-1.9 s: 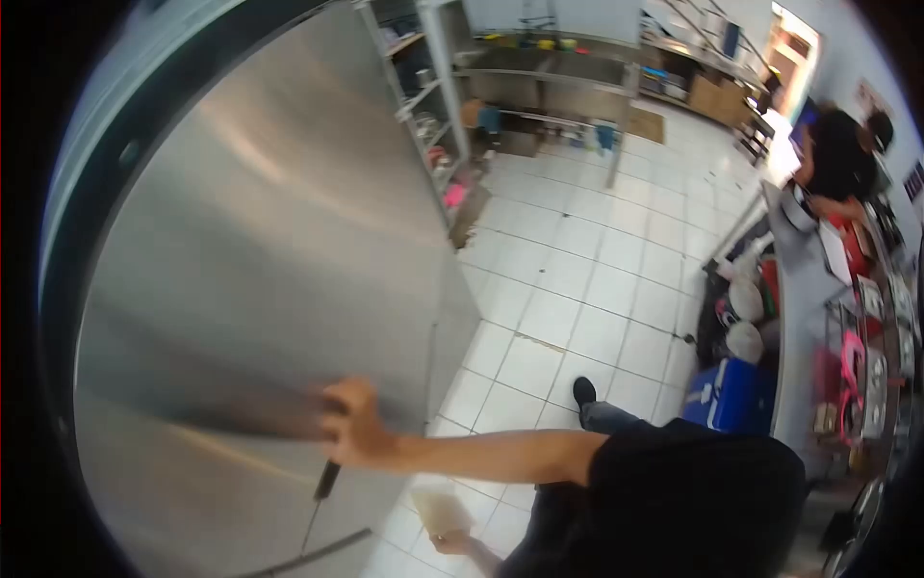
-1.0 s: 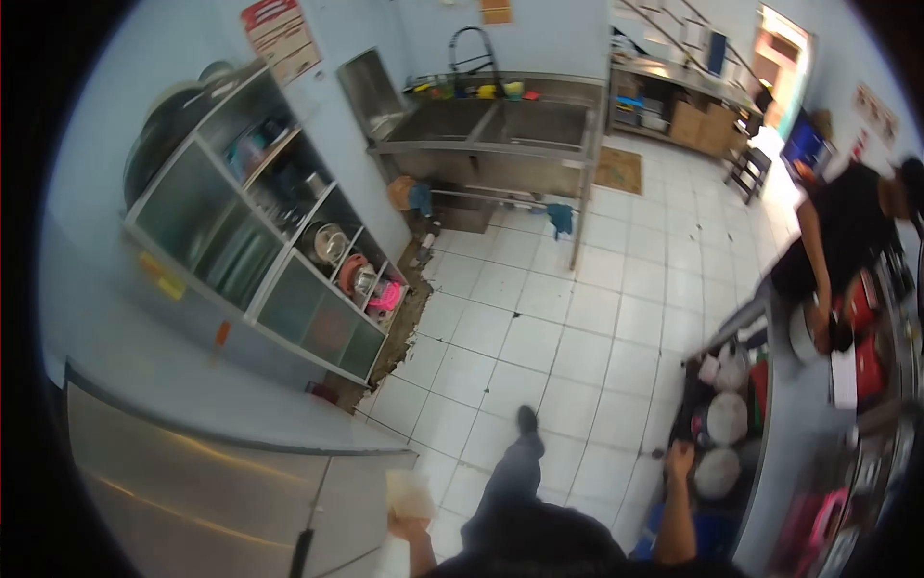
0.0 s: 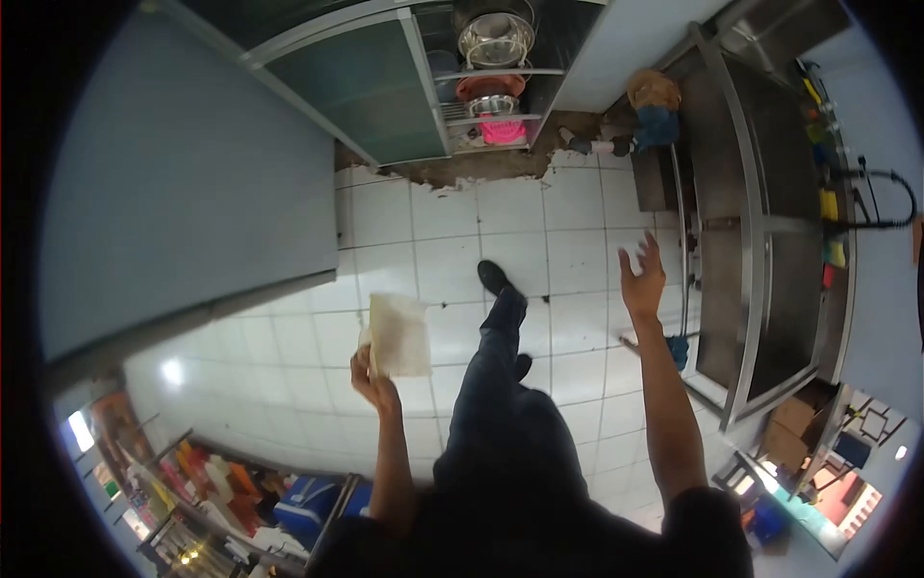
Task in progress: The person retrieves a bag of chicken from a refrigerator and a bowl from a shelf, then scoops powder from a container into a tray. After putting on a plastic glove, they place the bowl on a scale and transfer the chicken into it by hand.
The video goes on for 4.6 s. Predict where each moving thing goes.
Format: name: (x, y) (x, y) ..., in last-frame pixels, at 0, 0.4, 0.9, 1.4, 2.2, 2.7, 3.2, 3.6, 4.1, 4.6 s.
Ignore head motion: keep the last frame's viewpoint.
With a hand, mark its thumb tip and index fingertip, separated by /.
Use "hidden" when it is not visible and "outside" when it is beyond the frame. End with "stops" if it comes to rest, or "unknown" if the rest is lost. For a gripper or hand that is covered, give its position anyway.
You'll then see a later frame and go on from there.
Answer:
plastic bag of chicken: (399, 335) (428, 279) (442, 250) (454, 221) outside (479, 19) (393, 60) (400, 69) (360, 106) (349, 125)
round steel bowl: (494, 39) (494, 39) (488, 35) (522, 64) (604, 72) (560, 59) (455, 88) (454, 97) (416, 137) (407, 153)
left hand: (376, 341)/(375, 344) (407, 290)/(411, 299) (420, 259)/(421, 265) (432, 236)/(433, 245) outside (497, 74)/(473, 53) (409, 98)/(400, 77) (411, 88)/(404, 71) (370, 128)/(364, 107) (365, 159)/(362, 138)
right hand: (622, 251)/(647, 230) (515, 25)/(523, 9) (528, 41)/(527, 37) (553, 52)/(561, 55) (659, 54)/(645, 40) (635, 24)/(635, 22) unknown

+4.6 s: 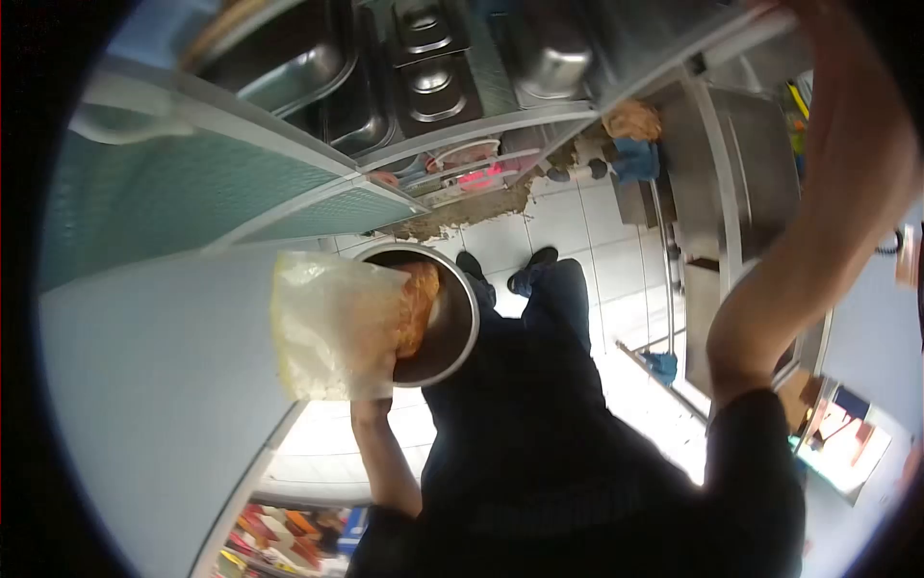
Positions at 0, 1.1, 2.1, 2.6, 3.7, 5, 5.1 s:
plastic bag of chicken: (354, 321) (399, 349) (672, 469) (760, 488) (751, 554) (699, 573) outside
round steel bowl: (411, 314) (452, 340) (649, 463) (722, 499) (738, 546) (689, 567) (683, 573)
long black spoon with round head: hidden hidden (673, 320) (661, 495) hidden (633, 543) (629, 556)
left hand: (386, 359)/(371, 329) (431, 373)/(411, 348) unknown
right hand: (798, 4)/outside outside (647, 322)/(666, 320) (655, 490)/(654, 490) (588, 493)/(582, 494) (637, 543)/(634, 542) (632, 555)/(629, 555)

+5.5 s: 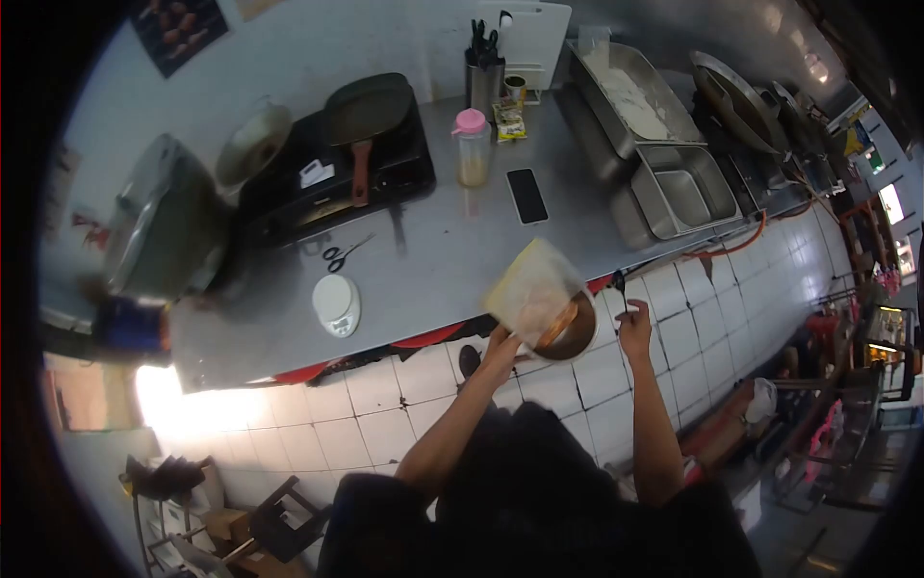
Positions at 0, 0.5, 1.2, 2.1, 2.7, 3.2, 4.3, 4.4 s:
plastic bag of chicken: (536, 296) (578, 195) (552, 172) stops
round steel bowl: (557, 321) (592, 239) (588, 212) (568, 220) (557, 220) stops
long black spoon with round head: (622, 292) (616, 217) (618, 208) (624, 200) stops
black smartphone: (527, 195) (527, 195) (522, 186) (404, 251) (400, 260) stops
colorful powder can: (514, 92) (514, 92) (514, 92) (514, 92) (512, 89) (619, 77) (683, 138) (686, 137)
powder-coated black spoon: hidden hidden hidden hidden hidden (629, 74) (735, 111) (743, 109)
left hand: (528, 328)/(526, 316) (571, 239)/(563, 234) (532, 192)/(507, 180) (422, 254)/(392, 247) (468, 296)/(427, 289) (637, 131)/(600, 93) (693, 131)/(688, 93) (694, 128)/(689, 91)
right hand: (622, 314)/(625, 301) (623, 229)/(623, 223) (636, 224)/(632, 215) (599, 225)/(602, 211) (504, 96)/(524, 67) (616, 84)/(635, 41) (755, 133)/(758, 112) (758, 127)/(762, 108)

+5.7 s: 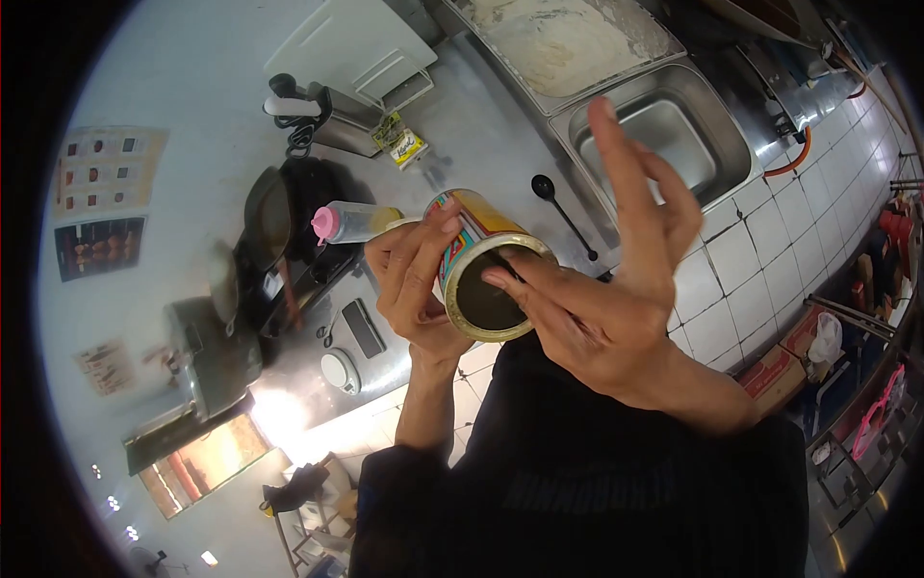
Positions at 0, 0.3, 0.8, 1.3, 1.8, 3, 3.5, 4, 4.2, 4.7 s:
colorful powder can: (488, 269) (483, 262) (469, 265) (494, 268) (512, 237) (532, 218) (533, 218) (551, 243) (555, 238) (570, 272)
powder-coated black spoon: (508, 267) (503, 261) (504, 265) (528, 247) (544, 235) (694, 113) (722, 141) (694, 142) (712, 220) (650, 214)
left hand: (503, 258)/(455, 216) (498, 254)/(450, 210) (491, 252)/(427, 210) (504, 259)/(455, 215) (524, 247)/(484, 197) (563, 231)/(510, 192) (558, 230)/(511, 192) (567, 244)/(522, 187) (569, 246)/(532, 181) (568, 280)/(562, 212)
right hand: (514, 278)/(529, 256) (523, 276)/(528, 258) (526, 282)/(546, 277) (536, 278)/(548, 273) (568, 249)/(575, 234) (725, 119)/(723, 123) (739, 157)/(744, 152) (737, 174)/(747, 164) (771, 245)/(787, 215) (609, 267)/(615, 257)

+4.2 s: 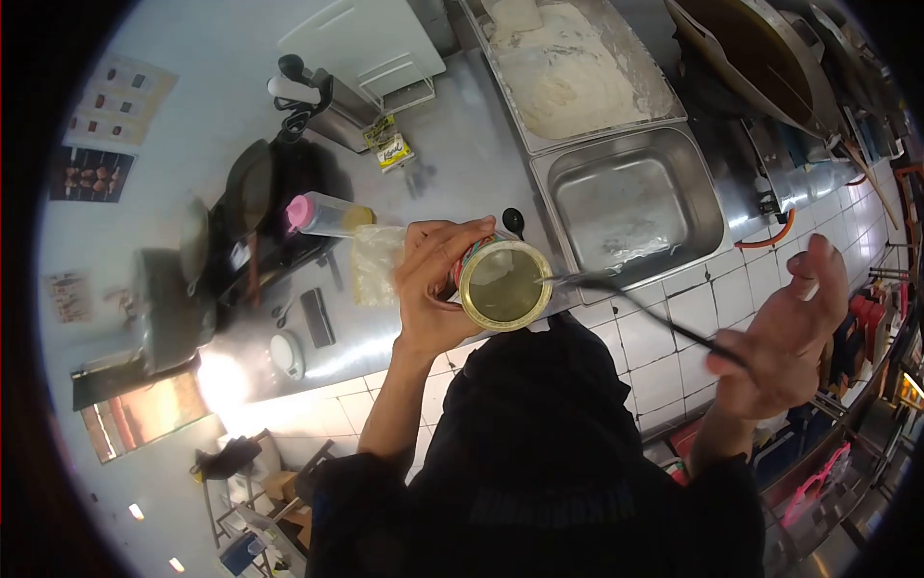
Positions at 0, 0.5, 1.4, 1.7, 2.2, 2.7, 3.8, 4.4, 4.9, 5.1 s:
colorful powder can: (502, 283) (520, 317) (505, 263) (507, 263) (465, 259) (468, 258) (477, 269) (513, 281) (542, 280) (553, 273)
powder-coated black spoon: (642, 308) (591, 285) (534, 262) (546, 266) (665, 221) (706, 227) (686, 222) (725, 210) (664, 250) (615, 273)
left hand: (514, 294)/(491, 228) (508, 323)/(514, 261) (506, 283)/(486, 226) (513, 283)/(487, 226) (485, 280)/(453, 234) (487, 279)/(456, 236) (503, 296)/(465, 245) (530, 305)/(502, 254) (545, 297)/(523, 243) (549, 289)/(530, 234)
right hand: (696, 342)/(720, 318) (543, 324)/(552, 316) (568, 267)/(567, 256) (591, 271)/(587, 265) (704, 237)/(703, 231) (730, 240)/(734, 241) (698, 244)/(705, 241) (734, 239)/(740, 238) (710, 267)/(715, 250) (658, 301)/(672, 279)

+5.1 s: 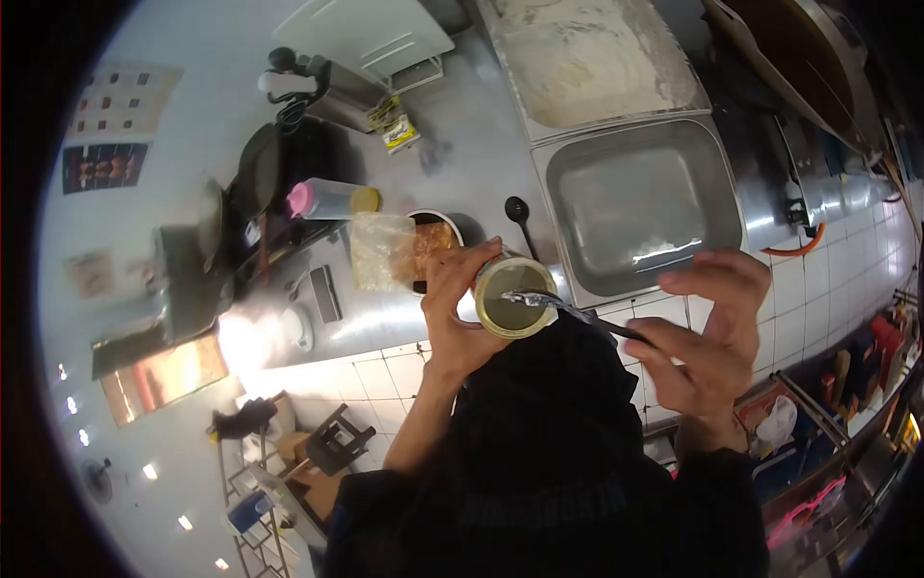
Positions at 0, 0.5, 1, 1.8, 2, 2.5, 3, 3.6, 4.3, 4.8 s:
colorful powder can: (513, 296) (536, 302) (534, 267) (485, 271) (478, 275) (501, 269) (414, 103) (403, 111) (403, 111) hidden
powder-coated black spoon: (573, 311) (618, 271) (648, 243) (759, 194) (716, 189) (505, 270) hidden hidden hidden hidden
left hand: (523, 302)/(501, 246) (539, 310)/(525, 260) (550, 291)/(515, 236) (509, 288)/(463, 246) (500, 293)/(454, 251) (505, 288)/(472, 236) (432, 102)/(392, 110) (430, 314)/(416, 297) (660, 401)/(661, 351) (875, 410)/(864, 403)
right hand: (619, 347)/(639, 326) (554, 301)/(556, 296) (703, 247)/(695, 239) (778, 224)/(783, 217) (737, 210)/(741, 203) (539, 275)/(545, 233) (500, 290)/(508, 237) (408, 290)/(403, 299) (710, 389)/(709, 354) (815, 411)/(816, 404)

